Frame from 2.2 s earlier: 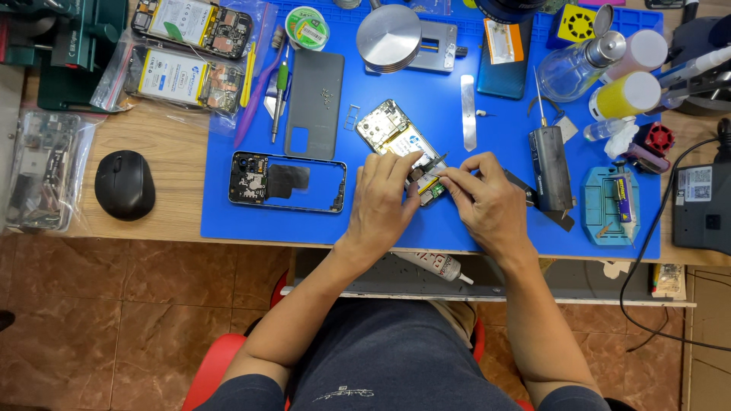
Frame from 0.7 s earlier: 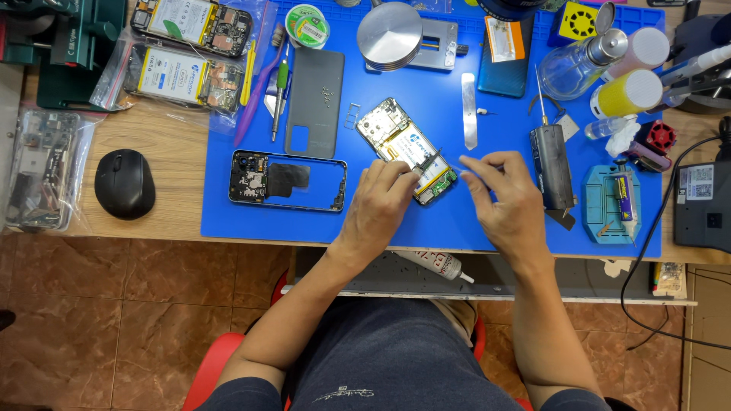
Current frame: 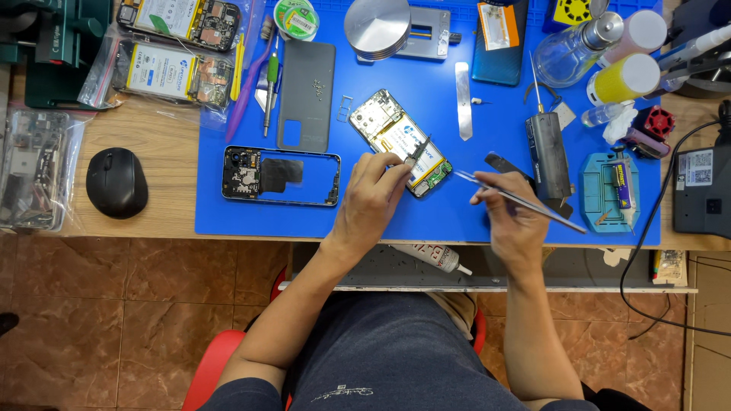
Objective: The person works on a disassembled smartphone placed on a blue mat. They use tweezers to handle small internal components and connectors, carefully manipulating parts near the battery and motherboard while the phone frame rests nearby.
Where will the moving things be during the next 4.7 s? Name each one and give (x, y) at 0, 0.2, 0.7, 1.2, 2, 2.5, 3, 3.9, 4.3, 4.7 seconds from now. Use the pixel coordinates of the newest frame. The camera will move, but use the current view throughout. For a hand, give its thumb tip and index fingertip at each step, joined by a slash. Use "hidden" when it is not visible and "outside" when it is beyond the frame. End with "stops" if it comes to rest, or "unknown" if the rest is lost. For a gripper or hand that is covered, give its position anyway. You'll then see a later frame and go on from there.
metal tweezers: (520, 201) (507, 197) (522, 201) (519, 201) (458, 176) (450, 173) (441, 158) stops
left hand: (407, 173)/(407, 170) (405, 173)/(409, 168) (439, 184)/(425, 184) (430, 180)/(419, 184) (427, 181)/(419, 186) (425, 181)/(419, 186) (428, 181)/(416, 183) (407, 175)/(416, 164) (405, 175)/(411, 166) (400, 176)/(408, 166)
right hand: (487, 186)/(479, 176) (469, 188)/(471, 179) (493, 181)/(492, 176) (490, 182)/(491, 178) (439, 175)/(436, 166) (433, 170)/(434, 174) (436, 154)/(422, 142) (445, 157)/(433, 152) (445, 151)/(436, 151) (445, 149)/(435, 151)

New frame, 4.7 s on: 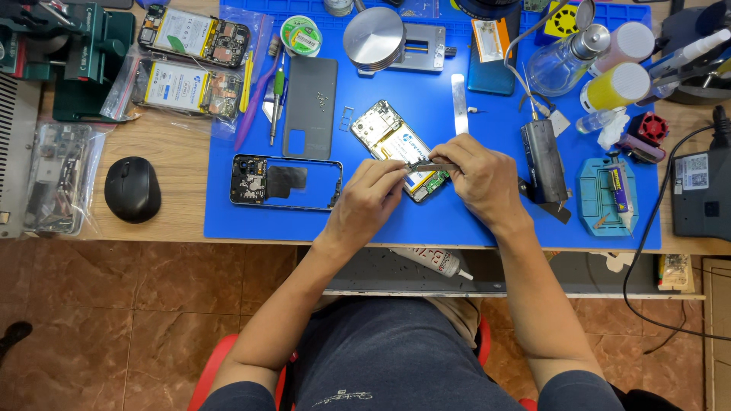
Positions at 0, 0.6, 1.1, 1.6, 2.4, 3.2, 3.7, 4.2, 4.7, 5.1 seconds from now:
metal tweezers: (440, 167) (441, 167) (442, 167) (436, 175) (423, 161) (429, 155) (491, 137) (470, 148) (469, 150) (518, 165)
left hand: (399, 180)/(406, 171) (401, 180)/(410, 171) (398, 175)/(405, 166) (402, 179)/(403, 174) (400, 177)/(403, 176) (400, 178)/(400, 173) (405, 180)/(405, 165) (404, 178)/(403, 164) (331, 144)/(333, 132) (398, 174)/(400, 166)
right hand: (442, 155)/(433, 156) (446, 156)/(434, 157) (444, 156)/(433, 155) (424, 170)/(421, 166) (411, 169)/(417, 172) (414, 164)/(419, 164) (490, 149)/(495, 134) (470, 157)/(479, 148) (474, 163)/(481, 153) (507, 170)/(538, 151)

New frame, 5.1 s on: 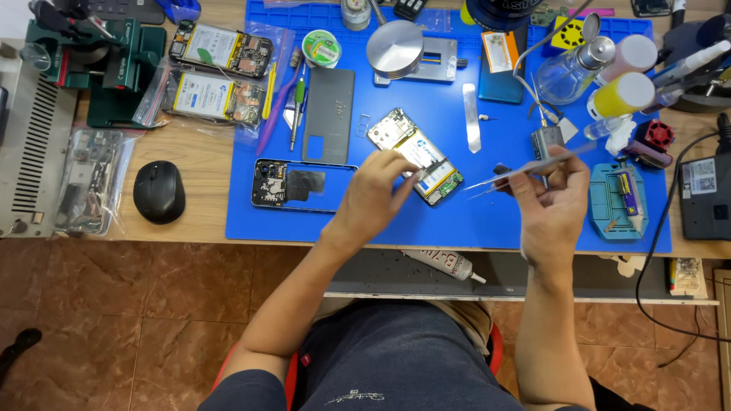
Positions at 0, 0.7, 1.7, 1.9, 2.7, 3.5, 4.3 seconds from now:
metal tweezers: (531, 168) (492, 205) (465, 212) (459, 214) (443, 163) (447, 165) (443, 173)
small phone component with black flex strip: (425, 171) (430, 164) (430, 163) (429, 164) (425, 168) (431, 157) (430, 167)
left hand: (414, 177)/(417, 170) (421, 181)/(420, 178) (424, 179)/(423, 177) (424, 179)/(423, 178) (424, 179)/(422, 179) (425, 173)/(421, 153) (422, 174)/(427, 164)
right hand: (520, 172)/(550, 154) (463, 187)/(465, 174) (444, 184)/(440, 173) (442, 185)/(436, 174) (430, 168)/(427, 159) (435, 169)/(433, 168) (429, 175)/(433, 171)

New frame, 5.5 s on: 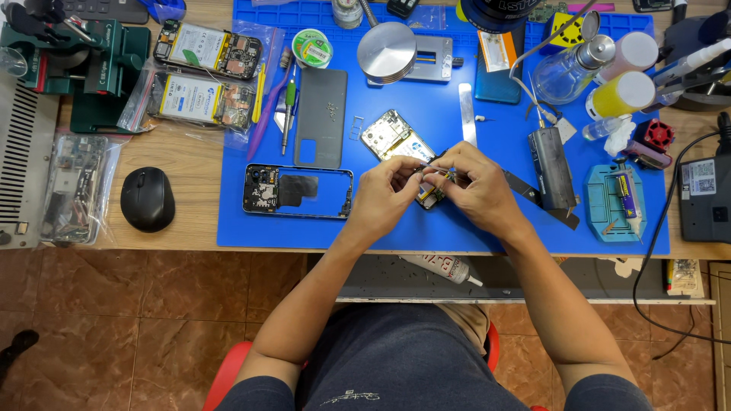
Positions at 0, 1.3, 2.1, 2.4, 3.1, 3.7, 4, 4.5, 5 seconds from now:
metal tweezers: (443, 172) (436, 174) (492, 156) (498, 162) (491, 159) (484, 162) (492, 167) (500, 159) (500, 159)
right hand: (428, 176)/(429, 171) (424, 178)/(422, 177) (462, 158)/(470, 153) (471, 162)/(479, 166) (478, 159)/(497, 176) (489, 161)/(489, 168) (475, 164)/(498, 175) (604, 207)/(605, 214) (584, 216)/(592, 199)

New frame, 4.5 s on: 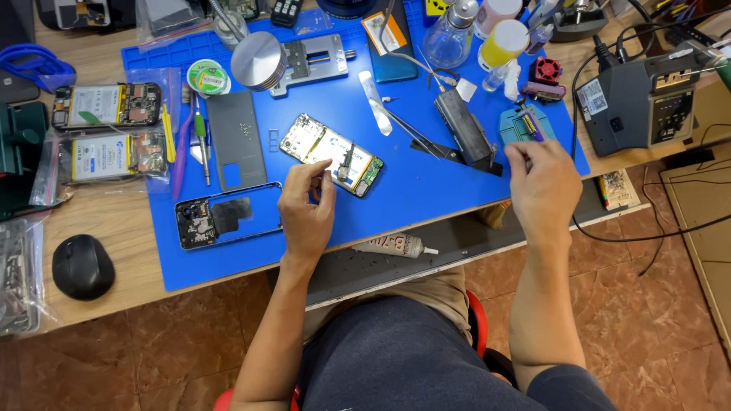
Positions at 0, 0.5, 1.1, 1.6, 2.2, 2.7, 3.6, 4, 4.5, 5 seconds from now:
small thin metal blade: hidden hidden (476, 187) (459, 213) (467, 210) (428, 201) (354, 183) (350, 181) (351, 178) (356, 191)
left hand: (322, 172)/(330, 162) (321, 171)/(330, 160) (321, 170)/(330, 159) (318, 172)/(326, 160) (338, 177)/(347, 164) (338, 173)/(342, 171) stops
right hand: (507, 148)/(511, 153) (498, 162)/(500, 144) (485, 197)/(476, 184) (462, 211)/(460, 203) (470, 208)/(466, 207) (402, 194)/(396, 191) (355, 188)/(355, 189) (353, 186)/(352, 186) (352, 188)/(351, 186) (357, 197)/(354, 193)

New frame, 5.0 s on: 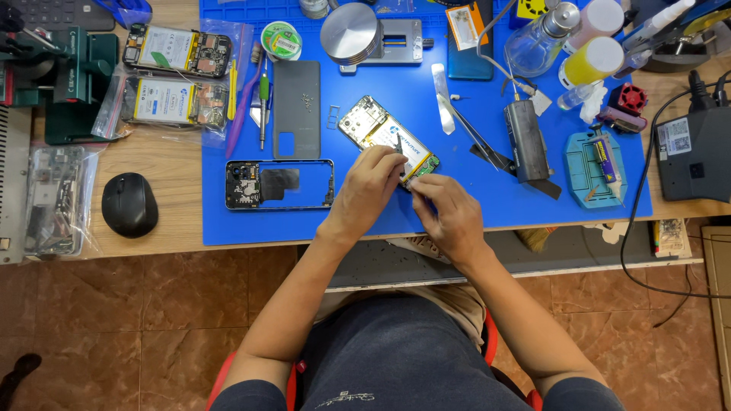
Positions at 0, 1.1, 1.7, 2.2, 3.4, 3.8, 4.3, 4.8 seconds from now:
small thin metal blade: (411, 185) hidden (474, 169) (478, 169) (478, 169) (478, 169) hidden hidden
left hand: (400, 163)/(404, 161) (399, 150)/(401, 148) (390, 153)/(379, 153) (406, 208)/(401, 187) (404, 174)/(385, 164) (396, 169)/(388, 160) (392, 166)/(389, 156) (388, 165)/(390, 157)
right hand: (414, 191)/(412, 187) (406, 196)/(407, 193) (474, 166)/(476, 167) (456, 202)/(457, 185) (477, 173)/(481, 171) (486, 169)/(479, 159) (468, 164)/(462, 157) (473, 163)/(470, 155)

